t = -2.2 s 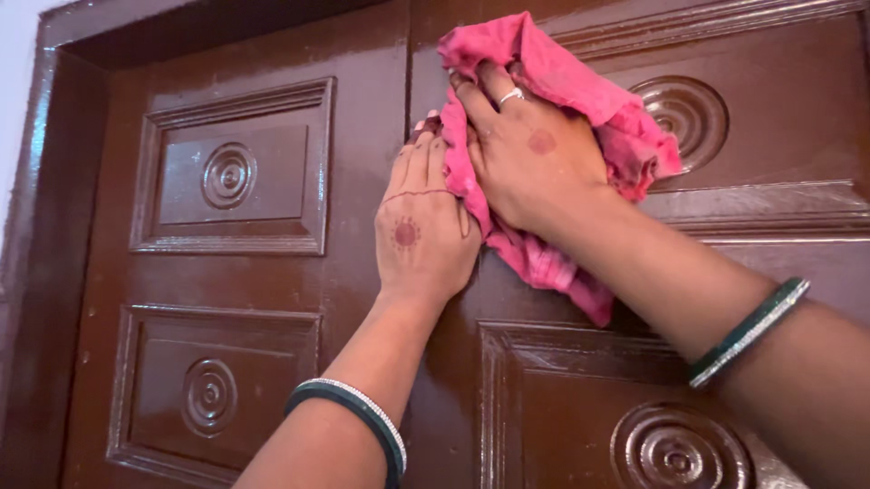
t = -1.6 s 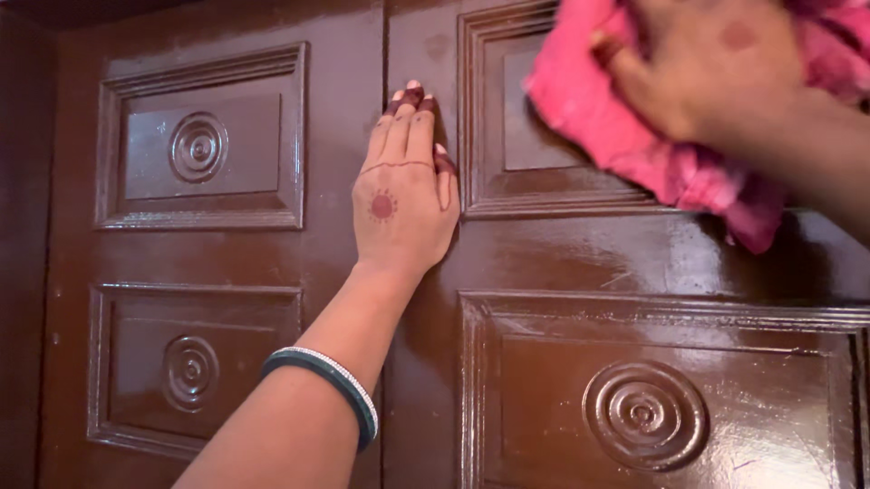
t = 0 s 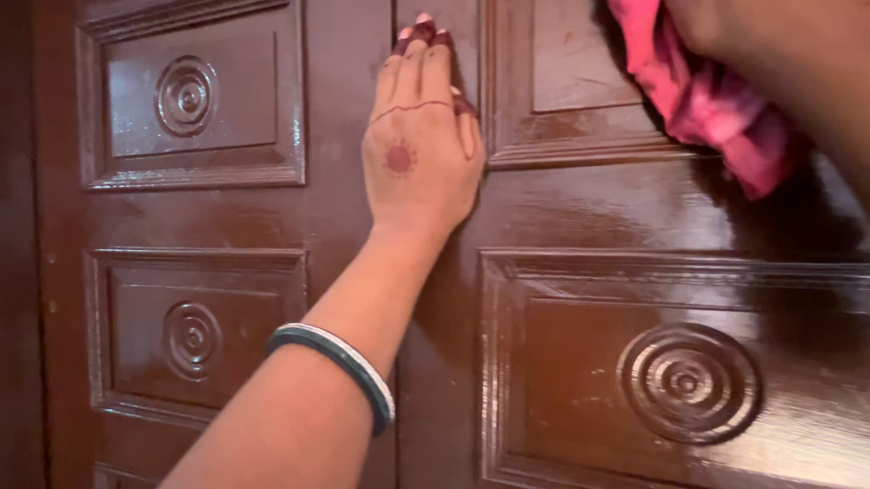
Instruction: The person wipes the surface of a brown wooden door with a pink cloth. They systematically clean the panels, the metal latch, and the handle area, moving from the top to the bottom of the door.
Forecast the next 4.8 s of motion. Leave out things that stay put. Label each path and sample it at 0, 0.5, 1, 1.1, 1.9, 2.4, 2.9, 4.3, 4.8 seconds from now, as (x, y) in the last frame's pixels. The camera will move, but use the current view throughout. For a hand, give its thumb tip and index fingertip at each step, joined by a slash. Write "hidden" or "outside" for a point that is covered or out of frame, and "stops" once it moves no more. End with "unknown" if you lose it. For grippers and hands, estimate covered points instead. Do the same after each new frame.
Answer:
pink cloth: hidden hidden (741, 80) (759, 79) (834, 69) outside outside outside outside
left hand: (454, 103)/(437, 34) (457, 103)/(439, 41) (449, 105)/(438, 44) (448, 104)/(437, 45) (509, 80)/(466, 29) outside outside/(832, 36) outside outside

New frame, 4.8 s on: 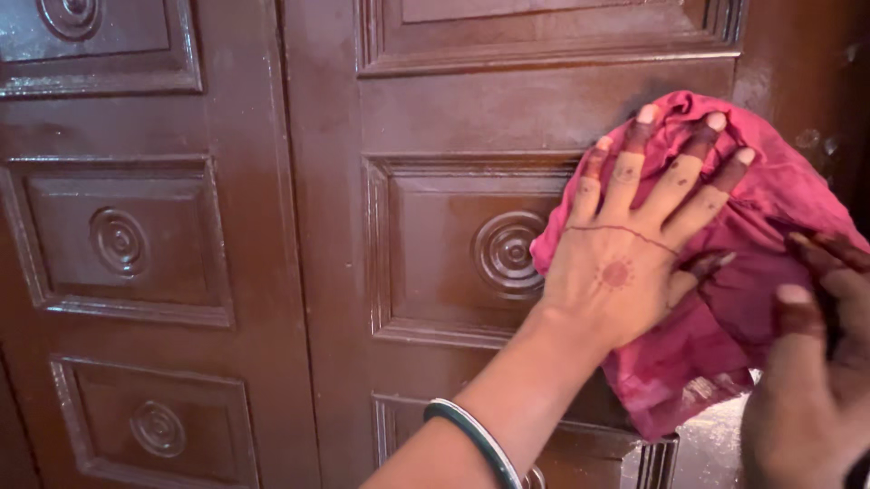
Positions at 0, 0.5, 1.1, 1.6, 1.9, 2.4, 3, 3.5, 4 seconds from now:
pink cloth: (693, 258) (560, 269) (530, 268) (451, 299) (454, 278) (413, 292) (407, 302) (197, 162) (211, 176)
left hand: (716, 264)/(743, 151) (533, 259)/(522, 175) (577, 282)/(544, 189) (476, 320)/(457, 219) (498, 289)/(438, 187) (413, 310)/(411, 242) (409, 315)/(417, 255) (230, 149)/(158, 76) (240, 179)/(177, 113)
right hand: (793, 295)/(799, 264) (690, 286)/(701, 247) (627, 289)/(651, 226) (630, 312)/(640, 264) (535, 279)/(556, 220) (395, 239)/(410, 181) (425, 201)/(432, 163) (242, 135)/(208, 61) (181, 56)/outside

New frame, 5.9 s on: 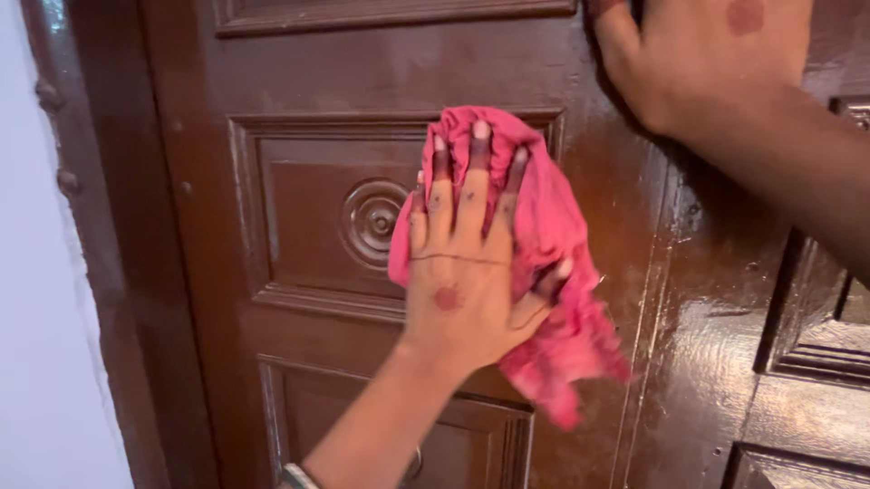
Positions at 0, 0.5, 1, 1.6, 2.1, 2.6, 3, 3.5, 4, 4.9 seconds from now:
pink cloth: (514, 255) (402, 253) (459, 274) (469, 266) (389, 269) (475, 260) (367, 253) (378, 309) (374, 236) (291, 137)
left hand: (565, 258)/(504, 157) (423, 214)/(358, 162) (489, 283)/(453, 198) (559, 251)/(507, 170) (438, 250)/(390, 176) (520, 224)/(455, 164) (387, 244)/(361, 170) (406, 280)/(329, 226) (394, 174)/(316, 119) (279, 92)/(201, 53)
right hand: outside/(623, 5) (624, 35)/(634, 30) (615, 23)/(632, 41) (521, 95)/(549, 21) (544, 93)/(545, 25) (566, 109)/(561, 67) (584, 118)/(577, 70) (572, 119)/(563, 52) (476, 123)/(454, 42) (361, 139)/(324, 66)

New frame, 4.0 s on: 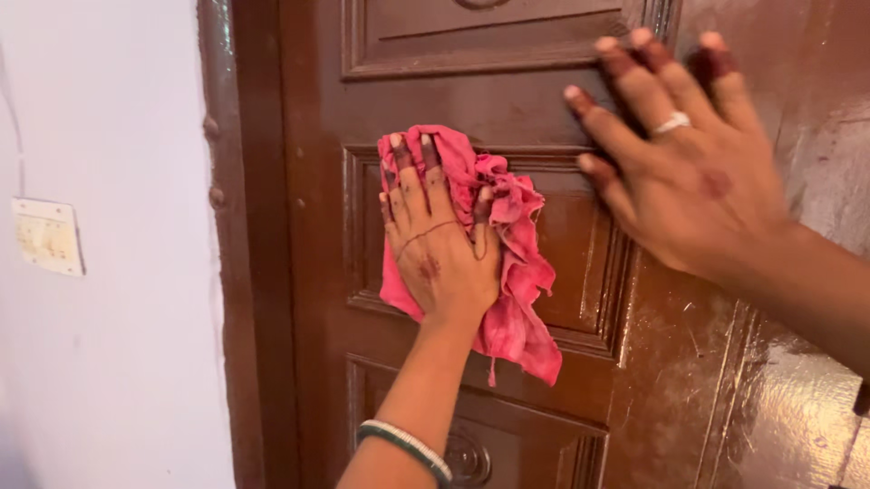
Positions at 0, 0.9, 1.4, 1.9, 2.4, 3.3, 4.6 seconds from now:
pink cloth: (469, 251) (393, 161) (381, 245) (384, 310) (438, 351) (431, 251) (650, 430)
left hand: (491, 197)/(426, 148) (388, 123)/(328, 91) (381, 232)/(320, 188) (388, 300)/(322, 269) (449, 322)/(382, 279) (459, 226)/(387, 177) (730, 431)/(694, 334)
right hand: (582, 157)/(565, 87) (466, 166)/(440, 104) (461, 160)/(435, 99) (461, 161)/(438, 100) (461, 162)/(439, 104) (572, 185)/(534, 120) (694, 197)/(699, 115)

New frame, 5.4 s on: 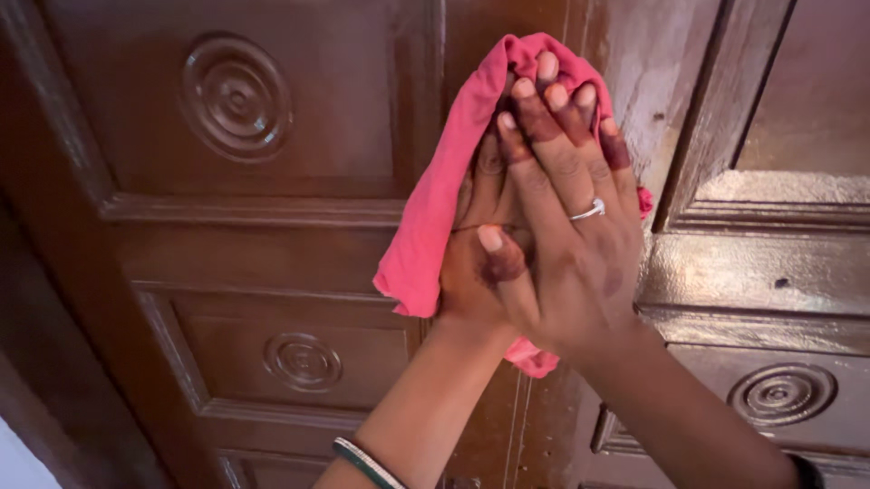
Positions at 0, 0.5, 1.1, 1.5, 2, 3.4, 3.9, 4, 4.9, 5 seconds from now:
pink cloth: (503, 204) (503, 284) (546, 266) (591, 213) (564, 304) (539, 302) (512, 412) (509, 405) (496, 399) (492, 420)
left hand: (575, 192)/(567, 90) (555, 268)/(551, 193) (614, 244)/(601, 168) (632, 210)/(654, 123) (603, 282)/(610, 225) (598, 307)/(612, 232) (561, 436)/(570, 373) (563, 429)/(573, 363) (533, 409)/(540, 359) (533, 436)/(541, 386)
right hand: (489, 222)/(513, 117) (484, 306)/(507, 221) (539, 269)/(565, 177) (582, 228)/(603, 135) (546, 326)/(578, 246) (592, 323)/(634, 239) (542, 434)/(584, 370) (540, 425)/(584, 358) (516, 418)/(557, 357) (510, 443)/(552, 385)

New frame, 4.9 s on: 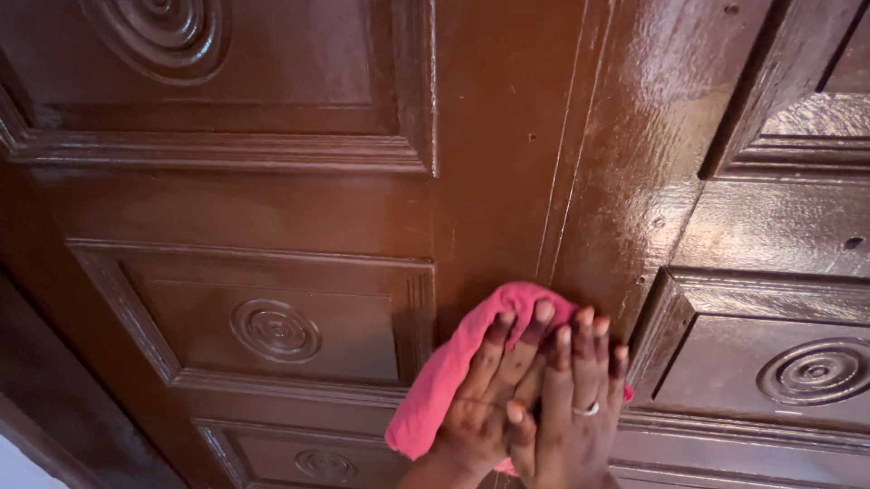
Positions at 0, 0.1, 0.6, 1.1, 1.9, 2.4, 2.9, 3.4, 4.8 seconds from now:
pink cloth: (496, 380) (491, 400) (526, 373) (557, 386) (478, 346) (428, 383) (353, 416) (301, 395) (375, 430)
left hand: (537, 392)/(547, 336) (536, 418)/(546, 363) (607, 404)/(618, 339) (615, 372)/(621, 315) (526, 364)/(518, 296) (462, 381)/(442, 334) (357, 391)/(279, 353) (284, 341)/(159, 398) (436, 395)/(357, 399)
right hand: (518, 403)/(567, 334) (510, 426)/(559, 363) (552, 383)/(593, 323) (582, 385)/(590, 347) (497, 382)/(511, 300) (402, 425)/(414, 349) (399, 444)/(370, 391) (385, 398)/(375, 328) (383, 395)/(374, 325)

